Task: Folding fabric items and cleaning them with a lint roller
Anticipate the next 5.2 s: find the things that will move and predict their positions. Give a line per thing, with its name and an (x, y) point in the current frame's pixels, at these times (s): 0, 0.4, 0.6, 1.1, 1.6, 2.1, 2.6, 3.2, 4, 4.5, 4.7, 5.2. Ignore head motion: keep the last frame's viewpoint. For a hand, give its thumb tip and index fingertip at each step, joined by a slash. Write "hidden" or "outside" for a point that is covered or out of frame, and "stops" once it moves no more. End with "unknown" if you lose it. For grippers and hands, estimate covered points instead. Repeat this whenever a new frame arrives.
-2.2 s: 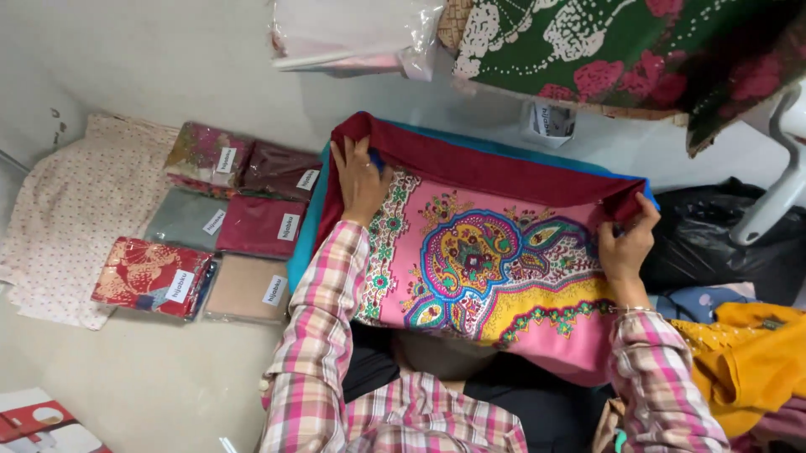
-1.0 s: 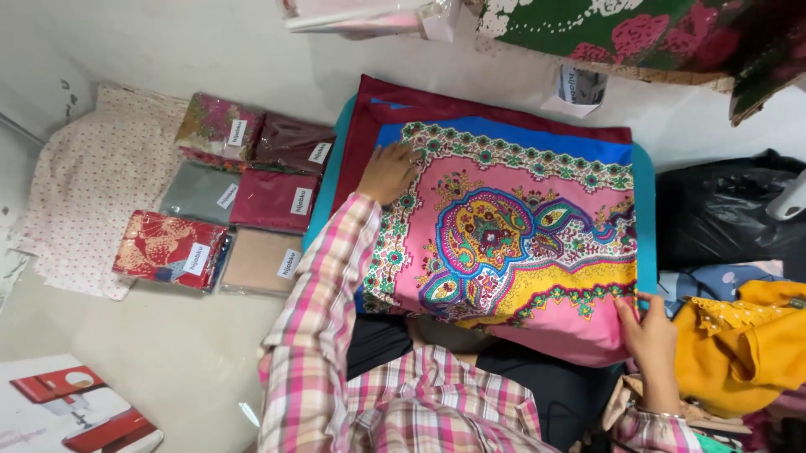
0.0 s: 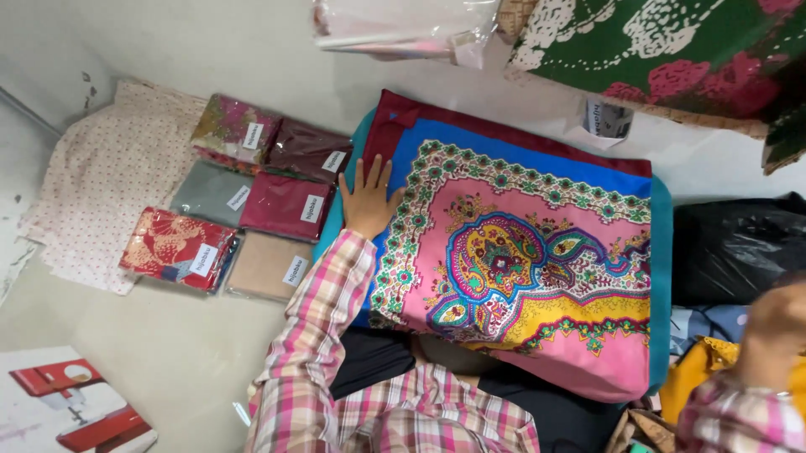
pink paisley scarf with blue and maroon border: (510, 249) (505, 250) (497, 247) (503, 241) (494, 246) (496, 238) (497, 239) (496, 243) (496, 248) (496, 250) (486, 257) (489, 252)
white lint roller with grey handle: (609, 210) (455, 206) (428, 188) (423, 155) (402, 127) (509, 150) (603, 173) (646, 175) (549, 208) (601, 284) (503, 262) (396, 281)
left hand: (403, 187)/(388, 161) (392, 175)/(378, 155) (398, 160)/(395, 146) (395, 131)/(382, 110) (403, 154)/(389, 131) (417, 160)/(401, 135) (420, 162)/(399, 135) (419, 162)/(399, 135) (389, 226)/(372, 195) (355, 243)/(333, 244) (344, 243)/(331, 248) (352, 249)/(335, 243)
right hand: (794, 287)/(788, 292) (494, 228)/(496, 205) (479, 206)/(479, 182) (492, 199)/(491, 174) (444, 164)/(449, 143) (523, 180)/(533, 159) (599, 194)/(614, 183) (631, 201)/(654, 186) (573, 230)/(579, 202) (660, 304)/(650, 274) (565, 249)/(547, 226) (460, 242)/(441, 221)

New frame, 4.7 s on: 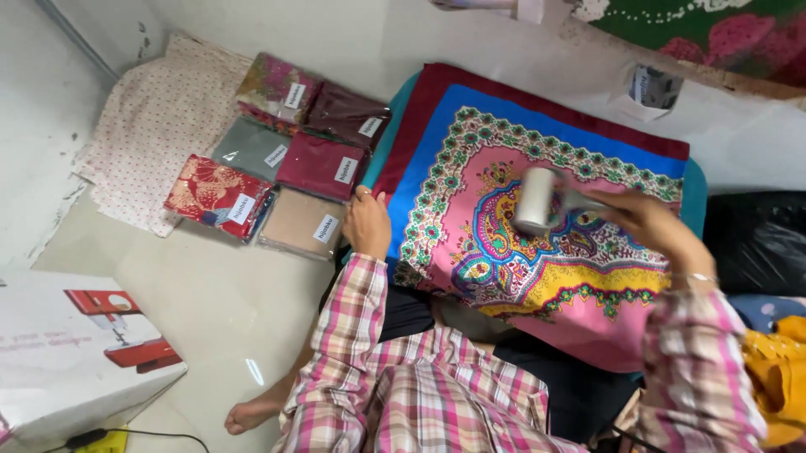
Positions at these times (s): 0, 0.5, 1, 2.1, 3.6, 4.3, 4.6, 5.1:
pink paisley scarf with blue and maroon border: (523, 220) (525, 217) (531, 213) (525, 216) (533, 211) (528, 212) (540, 216) (537, 208)
white lint roller with grey handle: (554, 201) (463, 180) (625, 251) (510, 193) (661, 234) (704, 276) (515, 221) (515, 223)
left hand: (381, 194)/(367, 199) (387, 203)/(370, 196) (376, 190)/(370, 194) (436, 189)/(416, 161) (438, 191)/(413, 161) (434, 190)/(411, 162) (417, 181)/(408, 154) (438, 195)/(424, 163)
right hand: (606, 218)/(590, 193) (500, 198)/(482, 177) (678, 290)/(671, 256) (524, 225)/(530, 201) (654, 265)/(679, 254) (749, 323)/(751, 294) (561, 241)/(541, 216) (551, 260)/(542, 228)

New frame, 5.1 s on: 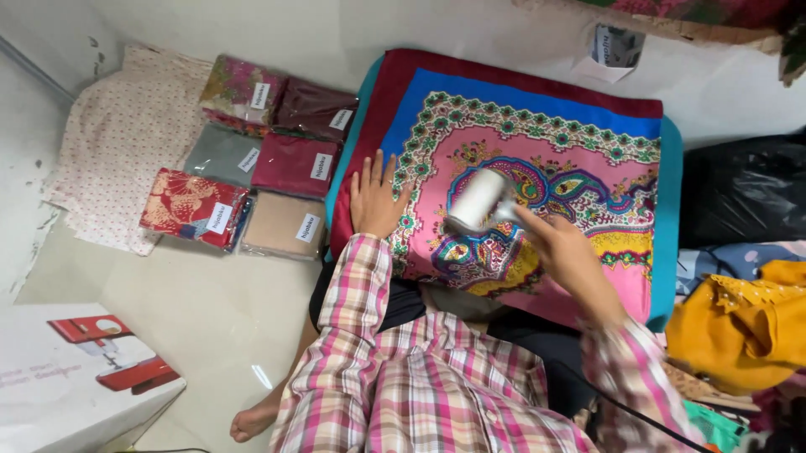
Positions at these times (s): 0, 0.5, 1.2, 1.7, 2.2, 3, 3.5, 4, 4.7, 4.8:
pink paisley scarf with blue and maroon border: (510, 189) (510, 193) (511, 192) (508, 189) (516, 197) (516, 201) (508, 191) (493, 244) (498, 240) (500, 239)
white lint roller with grey handle: (489, 206) (628, 187) (672, 233) (752, 207) outside hidden hidden hidden outside outside
left hand: (410, 187)/(393, 156) (422, 198)/(399, 157) (419, 189)/(400, 156) (414, 183)/(392, 153) (388, 135)/(364, 121) (388, 71)/(379, 57) (366, 69)/(367, 55) (334, 191)/(342, 189) (372, 136)/(368, 119) (373, 137)/(367, 117)
right hand: (528, 240)/(515, 208) (635, 224)/(650, 198) (699, 277)/(708, 254) unknown

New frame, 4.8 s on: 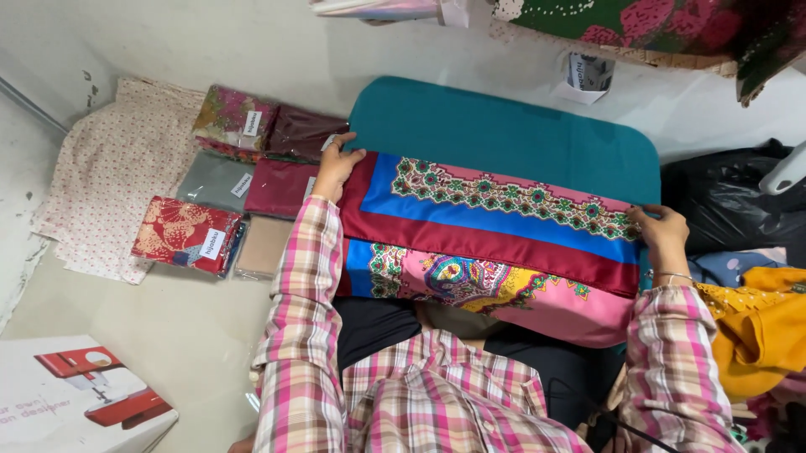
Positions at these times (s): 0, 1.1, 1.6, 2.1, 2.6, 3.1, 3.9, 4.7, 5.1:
pink paisley scarf with blue and maroon border: (491, 249) (489, 246) (497, 242) (516, 212) (507, 202) (499, 203) (506, 212) stops
left hand: (362, 155)/(355, 135) (356, 157)/(354, 133) (332, 161)/(325, 146) (346, 72)/(340, 66) (367, 83)/(374, 79) (412, 154)/(416, 132) (368, 169)/(369, 166) (375, 168)/(379, 159) (371, 174)/(373, 166)
right hand: (630, 211)/(643, 212) (632, 204)/(631, 193) (711, 229)/(720, 212) (776, 154)/(790, 141) (668, 131)/(675, 120) (630, 165)/(648, 135) (648, 208)/(666, 182) (656, 211)/(652, 201) (647, 222)/(644, 210)

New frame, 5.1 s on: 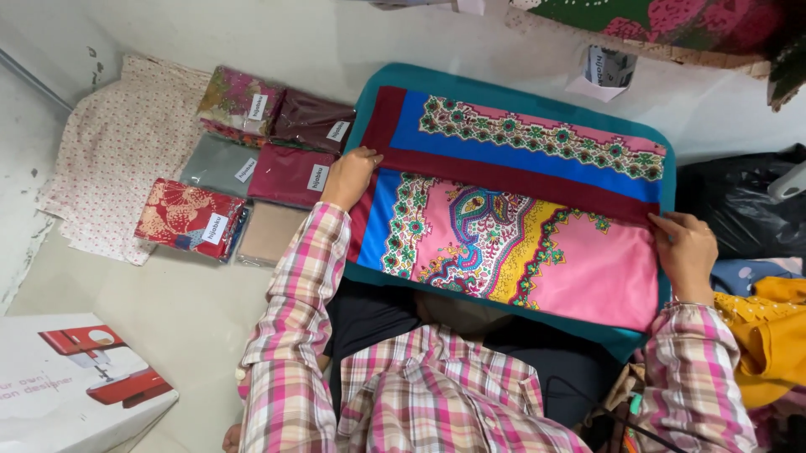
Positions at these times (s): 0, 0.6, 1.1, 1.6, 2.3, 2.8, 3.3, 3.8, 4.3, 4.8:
white lint roller with grey handle: (790, 184) (790, 184) (790, 184) (622, 155) (459, 126) (578, 166) (655, 169) (674, 152) (609, 294) (653, 261)
left hand: (375, 164)/(378, 156) (369, 179)/(379, 165) (419, 185)/(410, 155) (421, 144)/(414, 139) (421, 117)/(416, 96) (440, 134)/(417, 96) (447, 135)/(423, 95) (453, 187)/(439, 152) (452, 187)/(442, 154) (409, 200)/(397, 167)
right hand: (656, 226)/(654, 214) (674, 241)/(663, 221) (805, 198)/(796, 190) (804, 197)/(778, 225) (465, 164)/(468, 131) (566, 206)/(584, 176) (638, 200)/(658, 184) (667, 179)/(683, 162) (609, 341)/(620, 311) (644, 305)/(656, 283)

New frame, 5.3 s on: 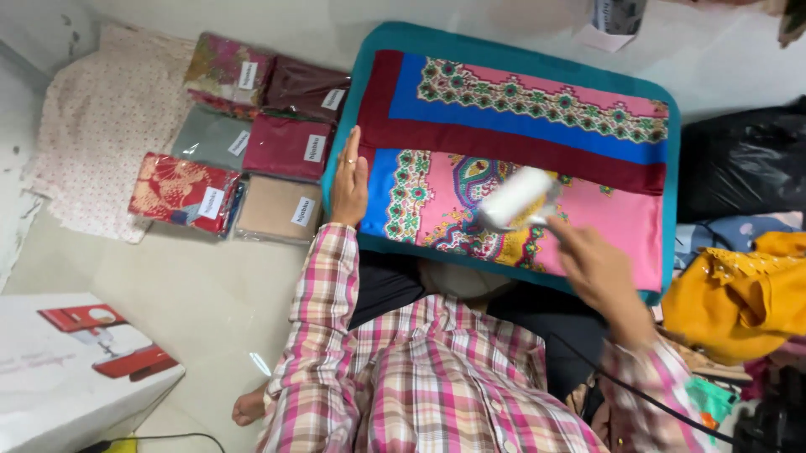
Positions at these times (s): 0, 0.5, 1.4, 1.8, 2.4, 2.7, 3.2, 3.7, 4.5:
white lint roller with grey handle: (523, 205) (474, 233) (549, 195) (592, 257) (659, 247) (628, 139) (784, 158) outside outside
left hand: (364, 158)/(359, 128) (397, 180)/(387, 144) (391, 177)/(392, 149) (390, 175)/(388, 145) (396, 158)/(398, 134) (403, 152)/(420, 134) (384, 137)/(393, 120) (380, 126)/(389, 119) (381, 112)/(380, 110)
right hand: (564, 254)/(549, 223) (514, 265)/(498, 241) (555, 230)/(558, 209) (604, 294)/(609, 269) (677, 293)/(689, 269) (625, 168)/(635, 149) (787, 213)/outside outside (637, 173)/(636, 157)

